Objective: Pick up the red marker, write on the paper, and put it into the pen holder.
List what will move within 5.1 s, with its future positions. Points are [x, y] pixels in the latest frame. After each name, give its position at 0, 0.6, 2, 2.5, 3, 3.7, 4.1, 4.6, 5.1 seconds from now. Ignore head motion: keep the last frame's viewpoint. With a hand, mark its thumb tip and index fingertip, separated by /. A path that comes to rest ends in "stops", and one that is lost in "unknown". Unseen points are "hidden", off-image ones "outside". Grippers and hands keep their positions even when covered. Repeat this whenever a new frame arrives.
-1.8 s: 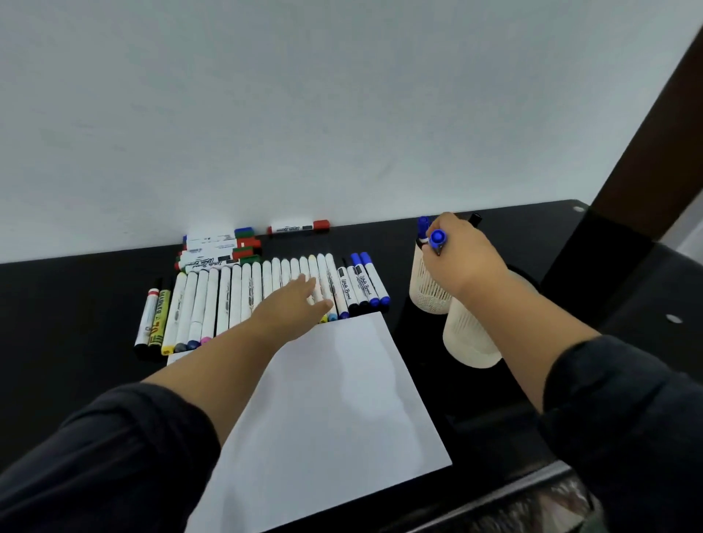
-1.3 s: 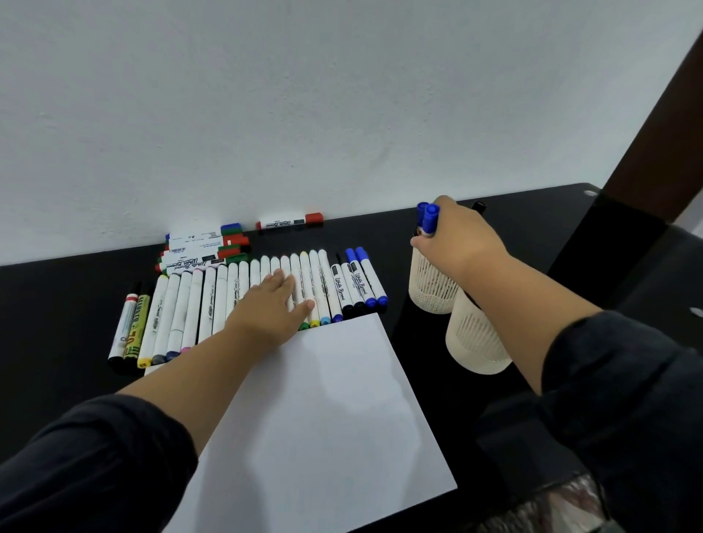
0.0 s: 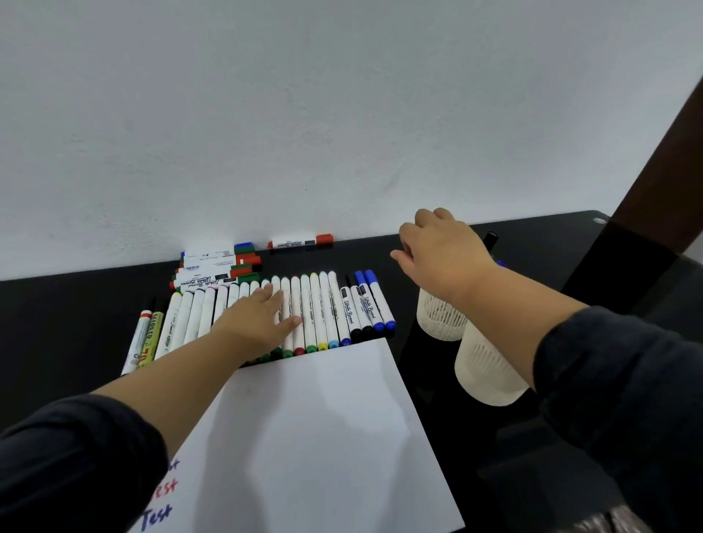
red-capped white marker: [301, 242] [301, 242] [293, 253] [281, 269] [202, 344] [163, 468] [160, 462] [160, 462] [155, 454]
left hand: [299, 313]/[281, 282] [275, 309]/[269, 277] [272, 314]/[267, 281] [274, 303]/[275, 289] [191, 400]/[206, 400] [143, 526]/[161, 522] outside [130, 530]/outside [114, 522]/[139, 512]
right hand: [390, 242]/[403, 231] [312, 248]/[315, 233] [303, 255]/[288, 244] [276, 261]/[271, 259] [208, 332]/[206, 334] [166, 410]/[154, 439] [145, 416]/[147, 420] [161, 414]/[159, 428] [152, 413]/[160, 415]

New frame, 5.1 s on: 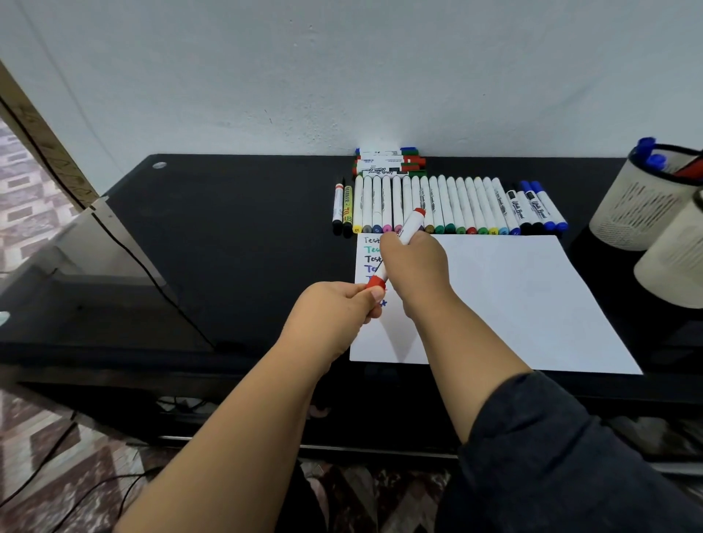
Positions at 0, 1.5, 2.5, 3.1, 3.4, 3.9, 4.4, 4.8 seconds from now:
red-capped white marker: [394, 254] [372, 259] [375, 262] [365, 261] [362, 263] [404, 258] [413, 237] [432, 274]
left hand: [376, 282]/[378, 291] [354, 285]/[363, 306] [363, 289]/[370, 302] [354, 293]/[363, 309] [348, 296]/[359, 310] [360, 321]/[373, 343] [335, 283]/[341, 288] [336, 277]/[330, 264]
right hand: [387, 231]/[386, 238] [365, 240]/[362, 249] [367, 244]/[364, 252] [356, 247]/[355, 256] [351, 247]/[351, 257] [390, 228]/[386, 244] [397, 218]/[391, 234] [400, 263]/[421, 277]

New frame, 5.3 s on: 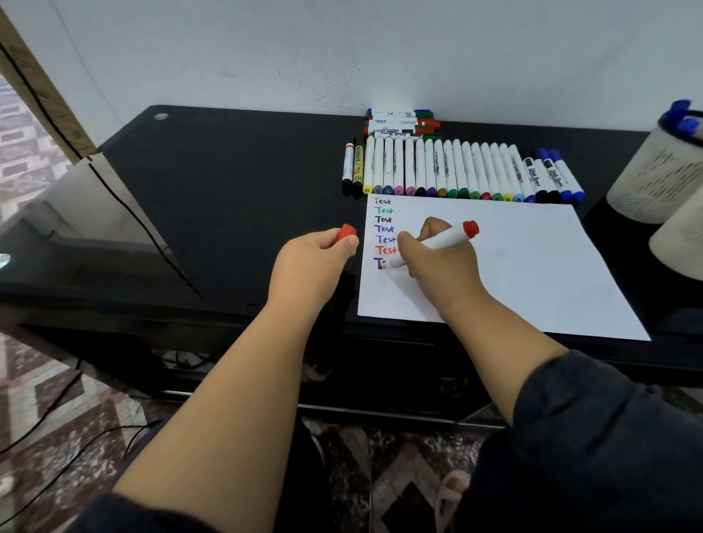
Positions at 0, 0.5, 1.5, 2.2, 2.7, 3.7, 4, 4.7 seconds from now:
red-capped white marker: [432, 245] [430, 247] [437, 248] [459, 233] [433, 231] [425, 228] [424, 209] [584, 134]
left hand: [349, 230]/[351, 231] [349, 231]/[353, 233] [349, 232]/[352, 232] [364, 249]/[357, 231] [394, 263]/[392, 237] [387, 243]/[391, 231] [394, 233]/[388, 222] [538, 149]/[527, 140]
right hand: [404, 231]/[424, 247] [403, 236]/[424, 249] [418, 245]/[441, 252] [434, 230]/[454, 238] [407, 221]/[433, 233] [406, 217]/[411, 225] [426, 191]/[441, 207] [590, 137]/[592, 122]

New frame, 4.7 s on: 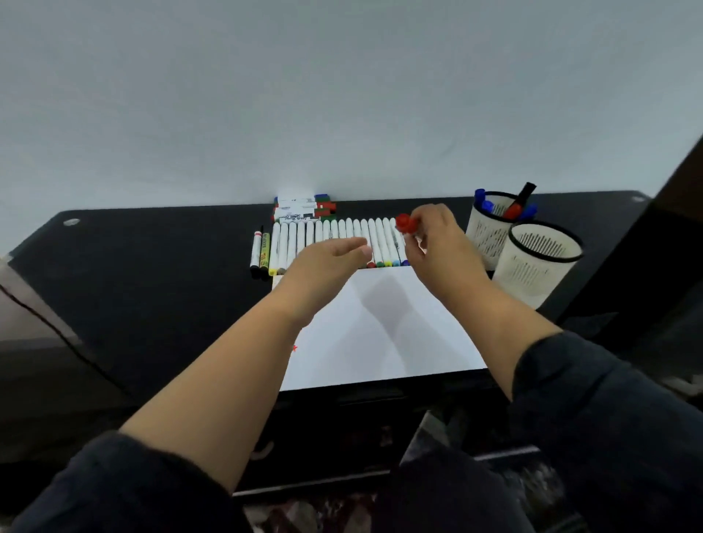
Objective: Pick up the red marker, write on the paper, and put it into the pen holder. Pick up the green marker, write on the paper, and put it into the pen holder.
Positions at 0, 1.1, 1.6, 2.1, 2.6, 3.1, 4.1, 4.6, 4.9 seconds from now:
red-capped white marker: [410, 225] [494, 191] [489, 196] stops
green-capped whiteboard marker: [305, 219] [305, 219] [305, 219] [305, 219] [305, 219] [305, 219] [312, 212] [322, 205] [313, 235]
left hand: [370, 246]/[369, 235] [391, 251]/[374, 230] [389, 252]/[373, 230] [389, 243]/[374, 230] [335, 235]/[322, 216] [308, 244]/[298, 221] [308, 247]/[299, 223] [314, 228]/[302, 218] [302, 235]/[314, 240]
right hand: [409, 230]/[410, 219] [484, 195]/[491, 201] [483, 194]/[489, 185] [480, 187]/[484, 190] [400, 180]/[403, 180] [343, 202]/[335, 199] [334, 201]/[327, 199] [348, 203]/[342, 201] [340, 238]/[337, 233]

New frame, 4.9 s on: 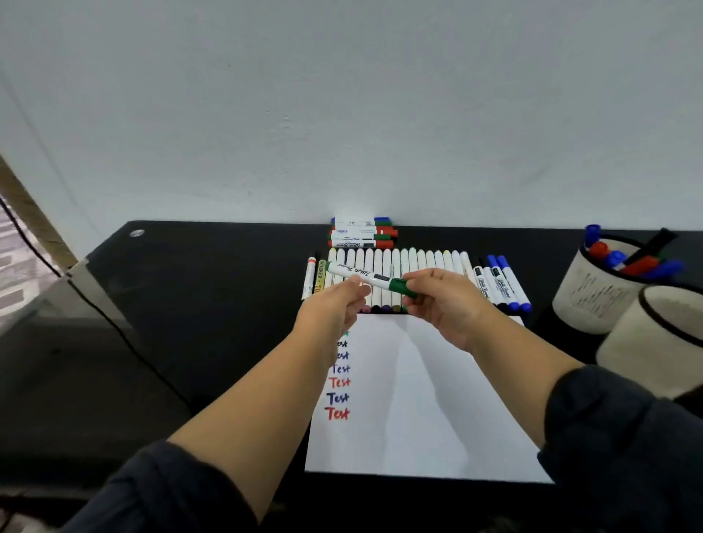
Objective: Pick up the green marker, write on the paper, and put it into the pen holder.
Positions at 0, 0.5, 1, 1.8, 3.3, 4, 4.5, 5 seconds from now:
green-capped whiteboard marker: [373, 279] [338, 334] [342, 395] [374, 369] [373, 362] [374, 411] stops
left hand: [361, 280]/[375, 285] [343, 336]/[342, 333] [347, 387]/[352, 390] [366, 405]/[371, 419] [290, 382]/[299, 403] [299, 378]/[304, 378] [299, 376]/[306, 380] [302, 378]/[308, 383]
right hand: [406, 286]/[403, 281] [383, 331]/[378, 333] [332, 340]/[347, 336] [366, 328]/[369, 361] [357, 339]/[367, 353] [345, 386]/[371, 411] [350, 388]/[371, 412] [354, 392]/[377, 414]

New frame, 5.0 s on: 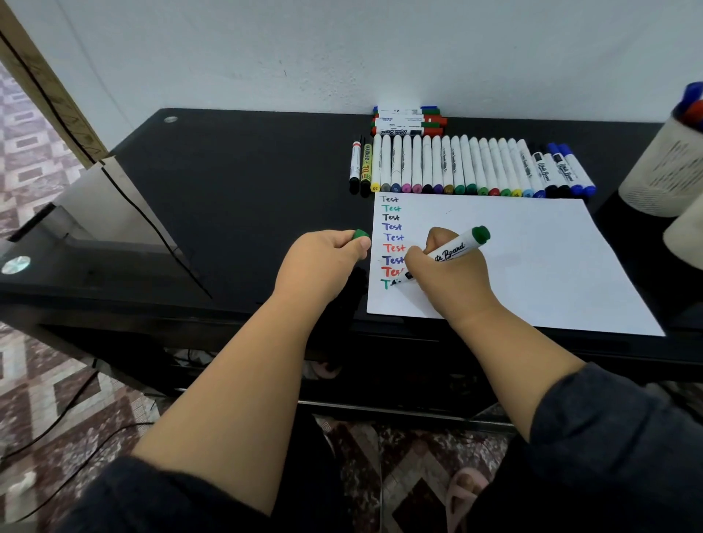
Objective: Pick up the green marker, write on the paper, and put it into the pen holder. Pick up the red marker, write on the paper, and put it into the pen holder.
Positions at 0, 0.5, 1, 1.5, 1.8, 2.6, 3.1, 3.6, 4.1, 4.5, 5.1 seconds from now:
green-capped whiteboard marker: [443, 253] [447, 254] [450, 254] [483, 224] [458, 232] [435, 221] [437, 221] [437, 205] [557, 157] outside outside
left hand: [363, 231]/[366, 241] [364, 233]/[365, 240] [367, 237]/[374, 240] [385, 252]/[392, 237] [410, 264]/[414, 237] [397, 239]/[400, 234] [400, 238]/[405, 235] [401, 220]/[396, 212] [527, 149]/[526, 146] [573, 132]/[546, 123] [524, 179]/[505, 155]
right hand: [414, 247]/[441, 259] [420, 251]/[445, 259] [421, 251]/[448, 260] [446, 216]/[473, 229] [431, 223]/[460, 233] [427, 212]/[430, 216] [427, 214]/[429, 220] [451, 196]/[470, 169] [550, 161]/[540, 144] outside outside

